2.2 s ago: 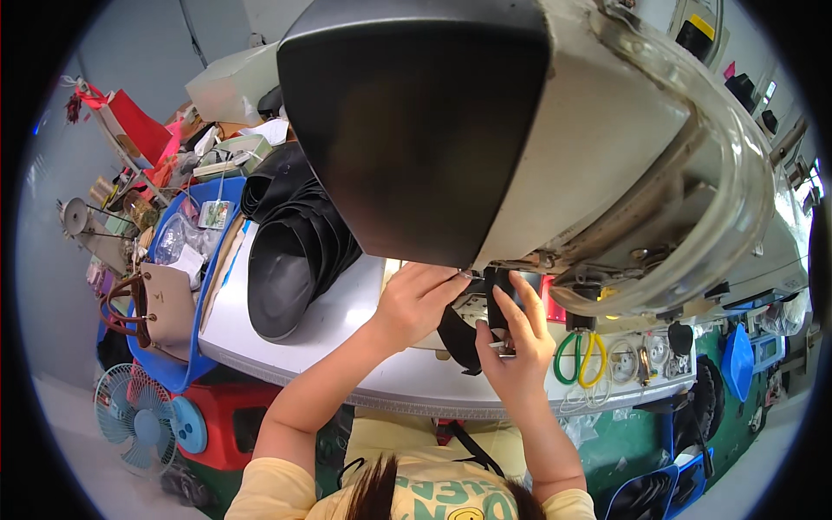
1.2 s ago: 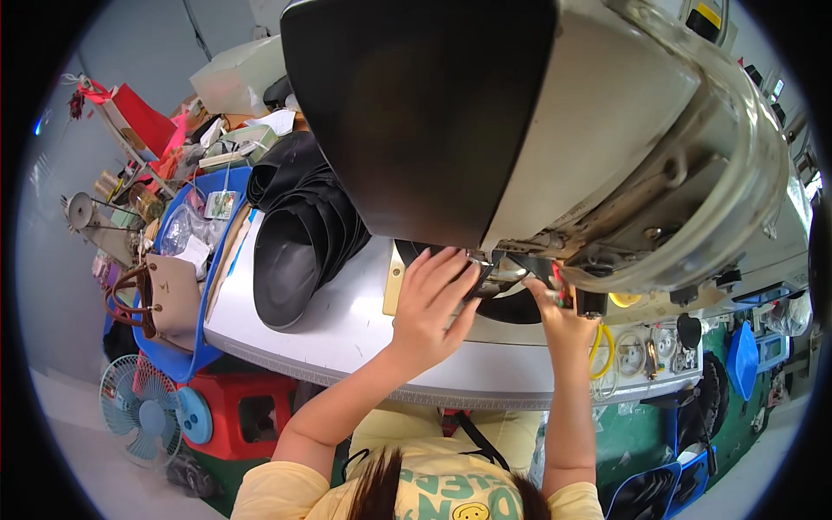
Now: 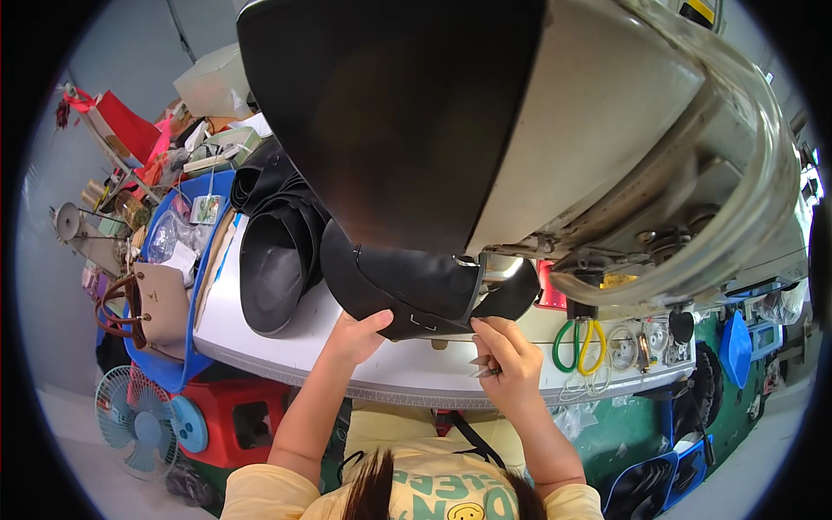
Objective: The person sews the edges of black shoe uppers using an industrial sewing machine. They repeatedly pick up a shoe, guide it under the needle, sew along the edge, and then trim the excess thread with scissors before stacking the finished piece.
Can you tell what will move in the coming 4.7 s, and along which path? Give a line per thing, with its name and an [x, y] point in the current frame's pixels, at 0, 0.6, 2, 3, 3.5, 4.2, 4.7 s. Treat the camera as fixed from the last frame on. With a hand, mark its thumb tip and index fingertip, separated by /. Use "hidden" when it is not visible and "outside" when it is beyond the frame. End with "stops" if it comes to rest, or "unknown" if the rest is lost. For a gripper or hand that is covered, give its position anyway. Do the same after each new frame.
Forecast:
black leather shoe upper: [413, 283] [412, 281] [402, 278] [409, 279] [427, 287] [432, 306] [444, 313]
small thread snips: [486, 370] [491, 360] [457, 319] [457, 359] [468, 354] [503, 338] [524, 322]
left hand: [383, 316]/[397, 285] [388, 311]/[397, 272] [400, 305]/[399, 268] [405, 300]/[406, 259] [355, 267]/[394, 257] [410, 361]/[417, 353] [451, 372]/[457, 381]
right hand: [483, 354]/[477, 325] [479, 341]/[474, 316] [466, 305]/[464, 268] [443, 336]/[464, 300] [483, 331]/[468, 293] [509, 327]/[492, 287] [533, 311]/[502, 274]

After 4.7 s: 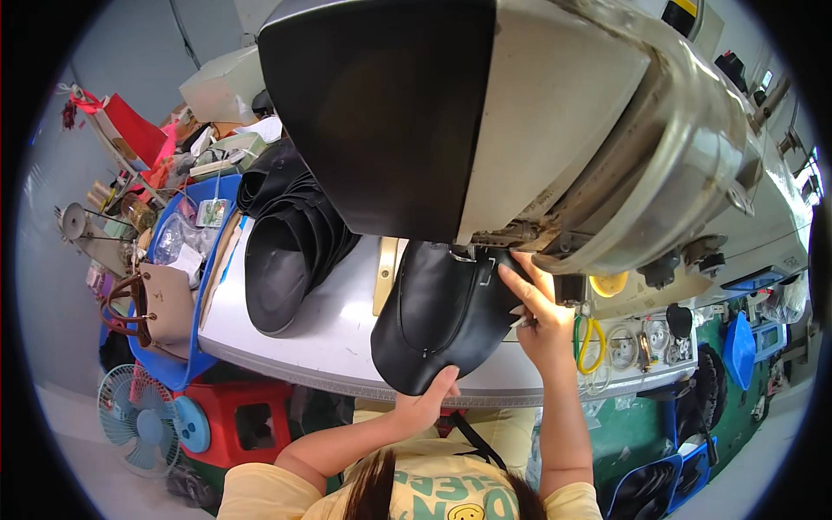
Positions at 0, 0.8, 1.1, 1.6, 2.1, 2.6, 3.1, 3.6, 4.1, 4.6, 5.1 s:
black leather shoe upper: [445, 312] [449, 280] [418, 250] [343, 294] [352, 310] [279, 303] [263, 282] stops
black leather shoe upper: [266, 175] [266, 175] [266, 175] [266, 175] [266, 175] [266, 175] [266, 175] [261, 172] [204, 187] [398, 330] [410, 341]
small thread snips: [523, 318] [543, 313] [499, 336] [385, 303] [364, 301] [385, 348] [410, 341] [417, 337] [439, 330] [475, 324] [469, 329]
left hand: [451, 369]/[458, 378] [475, 325]/[487, 286] [388, 251]/[396, 228] [310, 322]/[317, 306] [326, 343]/[329, 319] [247, 318]/[246, 302] [233, 246]/[236, 242] [265, 214]/[255, 207] [258, 246]/[248, 248] [412, 424]/[400, 422] [391, 363]/[398, 351]
right hand: [532, 309]/[500, 271] [541, 307]/[533, 272] [473, 334]/[490, 307] [383, 314]/[397, 301] [359, 312]/[372, 296] [380, 351]/[383, 345] [405, 346]/[414, 334] [410, 341]/[421, 330] [420, 337]/[428, 321] [434, 339]/[434, 317] [434, 348]/[430, 325]

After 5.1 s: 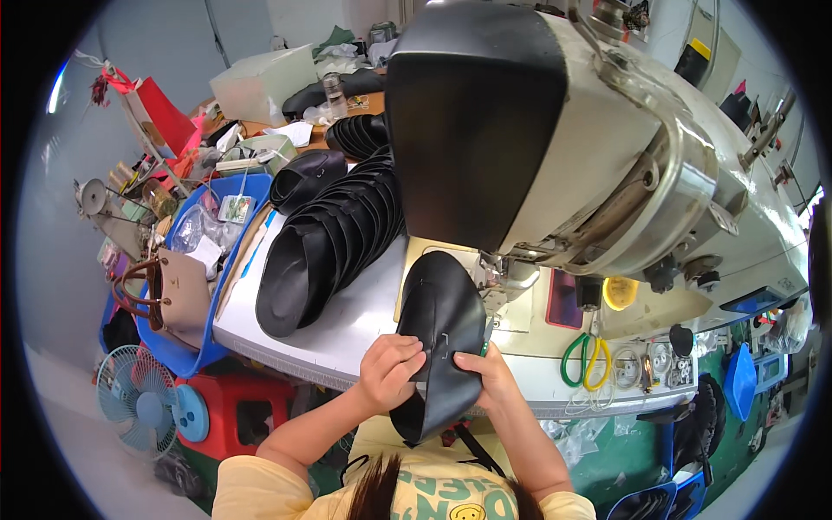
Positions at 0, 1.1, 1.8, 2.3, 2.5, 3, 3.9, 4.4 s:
black leather shoe upper: [439, 341] [506, 314] [509, 311] [509, 309] [509, 307] [497, 302] [478, 288] [453, 286]
small thread snips: [487, 338] hidden hidden hidden [561, 335] [497, 344] [530, 320] [473, 375]
left hand: [411, 366]/[421, 353] [475, 301]/[485, 291] [485, 286]/[492, 278] [473, 281]/[488, 278] [471, 283]/[487, 277] [474, 284]/[486, 272] [417, 268]/[424, 256] [413, 294]/[425, 272]
right hand: [454, 353]/[451, 333] [533, 309]/[535, 308] [536, 301]/[543, 303] [537, 300]/[539, 305] [529, 313]/[547, 302] [503, 322]/[507, 291] [535, 302]/[527, 280] [477, 348]/[482, 331]

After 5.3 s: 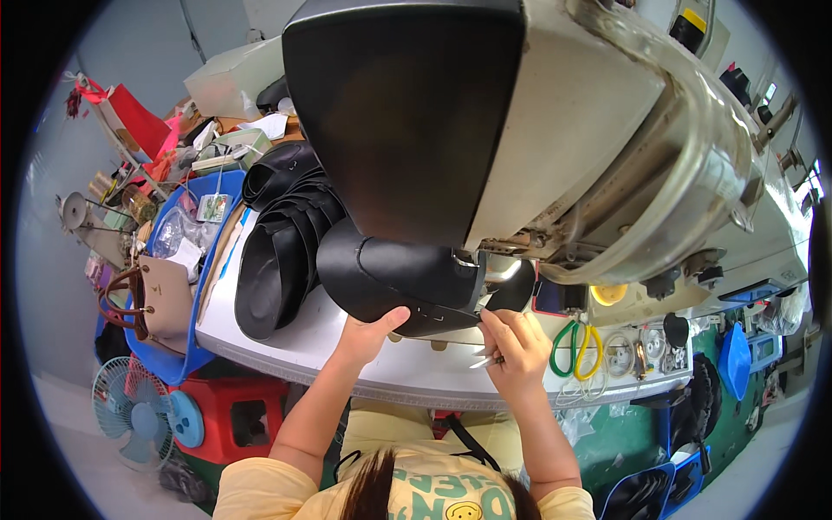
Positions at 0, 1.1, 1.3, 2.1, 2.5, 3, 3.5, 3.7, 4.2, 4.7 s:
black leather shoe upper: [410, 279] [416, 282] [437, 290] [435, 309] [447, 320] [445, 303] [460, 302] [459, 284] [391, 267] [370, 310]
small thread snips: [486, 359] [461, 351] [472, 352] [501, 340] [530, 323] [530, 304] [528, 300] [522, 308] [449, 338] [379, 296]
left hand: [400, 312]/[399, 285] [417, 297]/[418, 278] [390, 292]/[423, 286] [403, 363]/[413, 347] [445, 384]/[451, 381] [441, 361]/[451, 365] [476, 417]/[481, 407] [473, 356]/[493, 319] [346, 270]/[350, 275] [310, 335]/[331, 333]
right hand: [483, 334]/[485, 313] [466, 330]/[466, 295] [484, 328]/[476, 293] [514, 331]/[488, 290] [534, 317]/[498, 283] [532, 299]/[500, 266] [531, 297]/[501, 261] [535, 304]/[520, 259] [428, 336]/[440, 309] [371, 302]/[385, 291]

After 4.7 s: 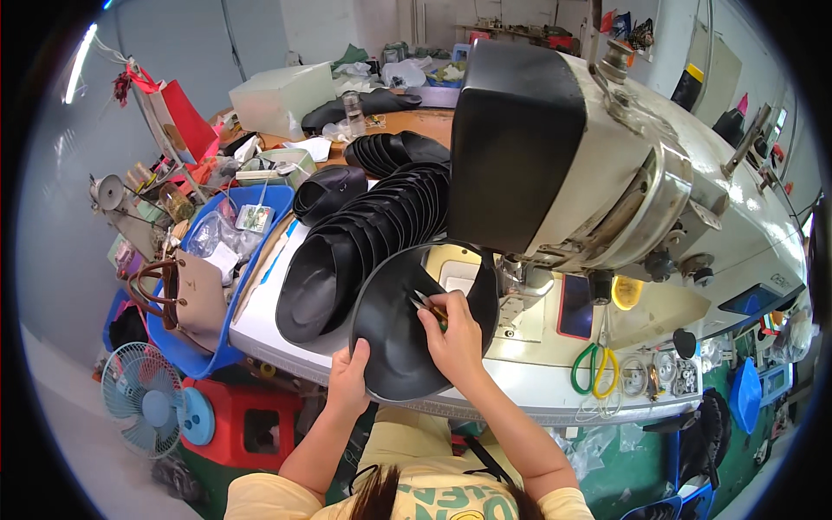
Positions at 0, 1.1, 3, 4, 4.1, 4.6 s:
black leather shoe upper: [416, 321] [369, 324] [311, 278] [312, 286] stops
black leather shoe upper: [329, 192] [329, 192] [329, 192] [329, 192] [330, 192] [311, 191]
small thread snips: [429, 307] [439, 345] hidden hidden hidden hidden
left hand: [361, 337]/[380, 338] [316, 328]/[326, 319] [270, 285]/[278, 290] [294, 216]/[296, 214] [307, 224]/[306, 217] [298, 206]/[292, 202]
right hand: [422, 311]/[435, 303] [442, 354]/[441, 346] outside [483, 374]/[480, 371] [483, 381]/[480, 377] [483, 369]/[481, 364]

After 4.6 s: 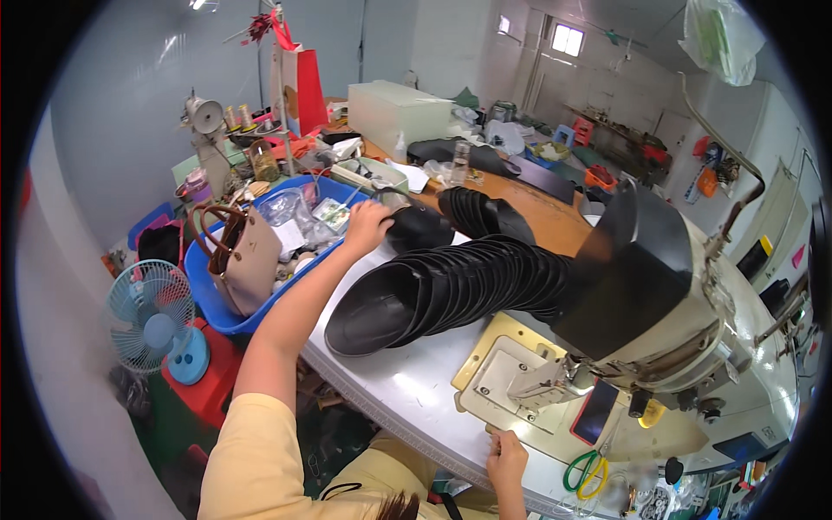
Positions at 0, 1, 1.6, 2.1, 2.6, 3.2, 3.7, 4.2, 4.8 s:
black leather shoe upper: [410, 221] [491, 415] [504, 402] [546, 409] [551, 409] [551, 410] [553, 405] stops
left hand: [390, 229]/[387, 222] [460, 442]/[476, 436] [481, 414]/[502, 407] [537, 394]/[552, 387] [541, 387]/[556, 381] [542, 383]/[553, 380] [533, 383]/[552, 378] stops
right hand: [493, 439]/[493, 435] [510, 430]/[514, 412] [518, 412]/[519, 403] [570, 418]/[576, 410] [581, 407]/[584, 411] [576, 410]/[585, 407] [519, 423]/[573, 403] [537, 425]/[552, 401] [551, 422]/[560, 398]

